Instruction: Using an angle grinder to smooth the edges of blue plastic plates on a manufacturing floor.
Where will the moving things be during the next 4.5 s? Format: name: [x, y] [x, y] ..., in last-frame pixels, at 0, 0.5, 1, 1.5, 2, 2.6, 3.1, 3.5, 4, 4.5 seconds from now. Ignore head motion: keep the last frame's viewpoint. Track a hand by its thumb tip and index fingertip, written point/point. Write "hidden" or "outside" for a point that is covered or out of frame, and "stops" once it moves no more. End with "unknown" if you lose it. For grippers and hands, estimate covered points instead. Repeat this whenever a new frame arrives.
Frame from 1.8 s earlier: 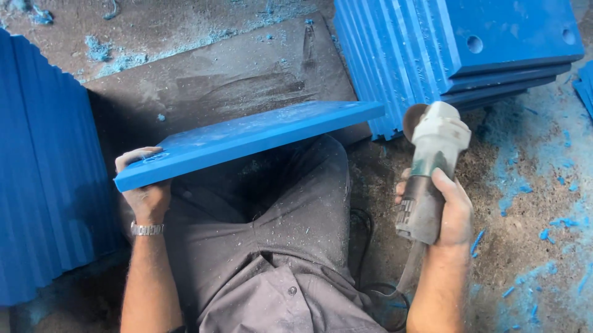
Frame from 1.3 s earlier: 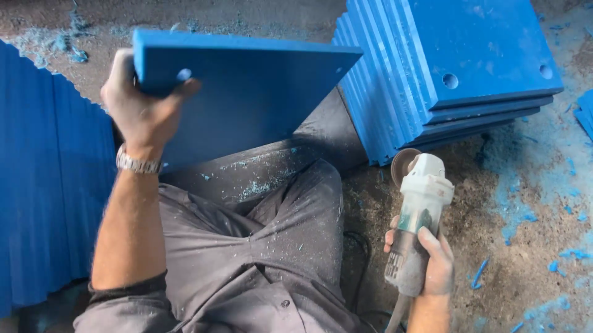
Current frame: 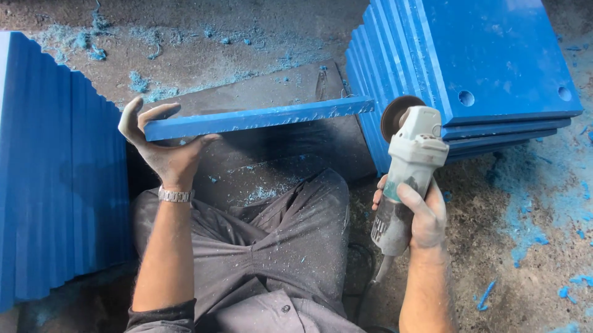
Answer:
white angle grinder: [409, 174] [402, 161] [398, 160] [385, 163] [364, 162] [350, 170] [391, 164] [291, 184] [318, 177] [345, 174]
blue plastic plate: [259, 117] [261, 121] [262, 121] [260, 122] [260, 119] [269, 122] [267, 124] [273, 123] [270, 122] [266, 124]
left hand: [224, 135]/[141, 105] [220, 139]/[164, 125] [221, 140]/[167, 125] [226, 144]/[170, 130] [219, 142]/[173, 132] [208, 142]/[175, 135] [220, 146]/[184, 130] stops
right hand: [403, 188]/[396, 169] [396, 170]/[393, 156] [385, 170]/[390, 153] [374, 174]/[375, 157] [355, 178]/[360, 154] [345, 186]/[344, 161] [388, 171]/[380, 156] [285, 206]/[293, 176] [305, 194]/[312, 168] [329, 186]/[336, 166]

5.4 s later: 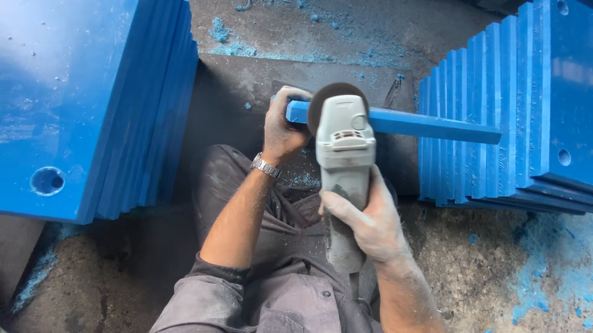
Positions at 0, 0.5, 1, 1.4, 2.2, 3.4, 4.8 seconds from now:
white angle grinder: [346, 176] [358, 184] [410, 213] [460, 217] [514, 269] [484, 277] [450, 263]
blue plastic plate: [391, 122] [393, 124] [385, 125] [384, 128] [389, 135] [377, 128] [387, 115]
left hand: [326, 122]/[308, 98] [326, 125]/[308, 101] [320, 130]/[313, 109] [324, 134]/[312, 113] [331, 133]/[324, 114] [445, 154]/[451, 132] [315, 95]/[305, 73]
right hand: [330, 197]/[342, 166] [340, 202]/[348, 178] [412, 217]/[397, 203] [465, 217]/[446, 202] [529, 265]/[501, 252] [484, 289]/[471, 263] [454, 268]/[446, 244]

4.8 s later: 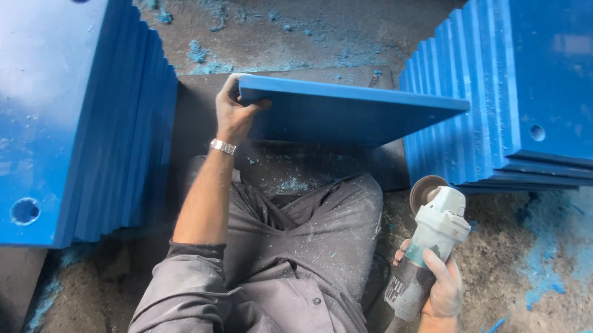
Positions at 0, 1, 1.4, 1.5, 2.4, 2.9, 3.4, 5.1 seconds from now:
white angle grinder: [427, 248] [467, 245] [467, 223] [458, 219] [245, 205] [483, 207] [417, 211] [476, 273]
blue plastic plate: [343, 109] [325, 92] [332, 109] [327, 115] [326, 123] [332, 132] [337, 136] hidden
left hand: [271, 100]/[257, 82] [388, 100]/[394, 70] [291, 113]/[232, 69] [282, 123]/[235, 88] [280, 147]/[248, 124] [279, 144]/[248, 126] [284, 152]/[253, 134] unknown
right hand: [430, 253]/[423, 230] [444, 255]/[431, 234] [439, 238]/[424, 217] [433, 241]/[414, 217] [281, 230]/[281, 206] [492, 217]/[466, 203] [369, 248]/[358, 215] [423, 279]/[461, 280]

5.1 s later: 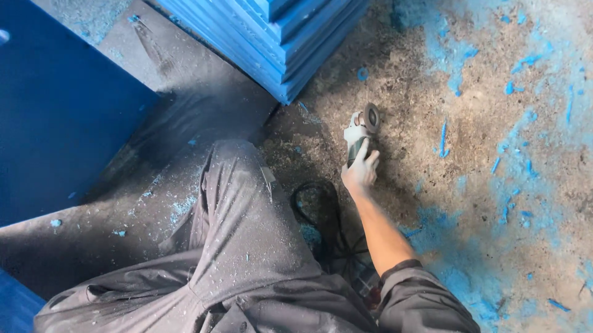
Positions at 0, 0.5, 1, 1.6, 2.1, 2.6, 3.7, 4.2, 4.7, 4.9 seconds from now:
white angle grinder: [359, 139] [354, 134] [350, 136] [269, 230] stops
blue plastic plate: hidden hidden [25, 141] [87, 237] [115, 251] outside outside outside outside hidden
right hand: [345, 166]/[369, 138] [343, 162]/[358, 135] [333, 149]/[348, 144] [183, 119]/[162, 140] [240, 168]/[231, 176] [112, 267]/[112, 252] outside outside [96, 226]/[94, 201] [162, 92]/[166, 62]

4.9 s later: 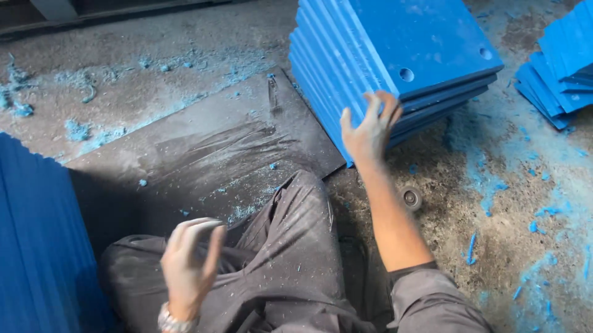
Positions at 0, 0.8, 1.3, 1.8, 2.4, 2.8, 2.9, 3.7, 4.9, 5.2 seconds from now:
white angle grinder: [408, 205] [408, 205] [408, 205] [408, 205] [408, 205] [408, 205] [408, 205] [397, 208] [377, 160] [364, 151]
blue plastic plate: [422, 32] [408, 35] [407, 145] [331, 195] [225, 161] [214, 149] [216, 149] [228, 136] [219, 148] [220, 147]
left hand: [222, 229]/[213, 223] [341, 201]/[334, 198] [234, 73]/[264, 59] [105, 140]/[149, 138] [90, 193]/[122, 191] [243, 152]/[215, 127] [239, 155]/[218, 138] [239, 152]/[213, 144] [236, 162]/[215, 154] [235, 165]/[216, 155]
right hand: [348, 111]/[368, 96] [371, 113]/[392, 88] [396, 274]/[436, 248] [470, 258]/[494, 218] [342, 103]/[319, 122] [336, 99]/[313, 115] [345, 99]/[317, 111] [379, 225]/[403, 229] [369, 183]/[369, 169] [357, 173]/[362, 162]

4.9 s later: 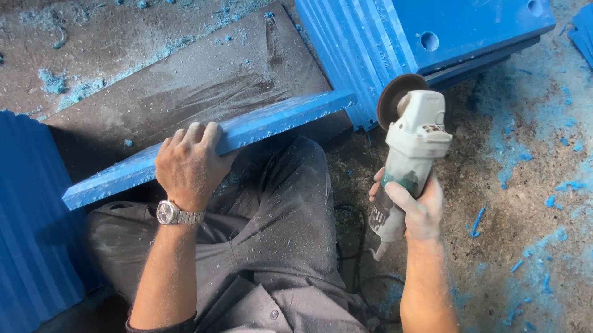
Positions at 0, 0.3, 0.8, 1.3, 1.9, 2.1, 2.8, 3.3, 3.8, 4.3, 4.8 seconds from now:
white angle grinder: [406, 166] [393, 153] [389, 152] [360, 157] [342, 165] [370, 163] [284, 181] [278, 186] [289, 183] [272, 194] [170, 233]
left hand: [239, 147]/[214, 138] [237, 149]/[216, 139] [239, 149]/[216, 137] [239, 148]/[217, 138] [240, 148]/[214, 140] [240, 151]/[216, 138] [145, 170]/[90, 170] [148, 181]/[104, 176] [150, 181]/[108, 180] [150, 182]/[107, 180] [138, 185]/[111, 180]
right hand: [390, 186]/[391, 165] [377, 170]/[383, 153] [373, 169]/[382, 148] [346, 181]/[356, 156] [329, 189]/[340, 164] [355, 178]/[365, 160] [278, 200]/[292, 172] [281, 193]/[292, 173] [294, 189]/[301, 171] [275, 205]/[284, 180] [188, 247]/[198, 208]

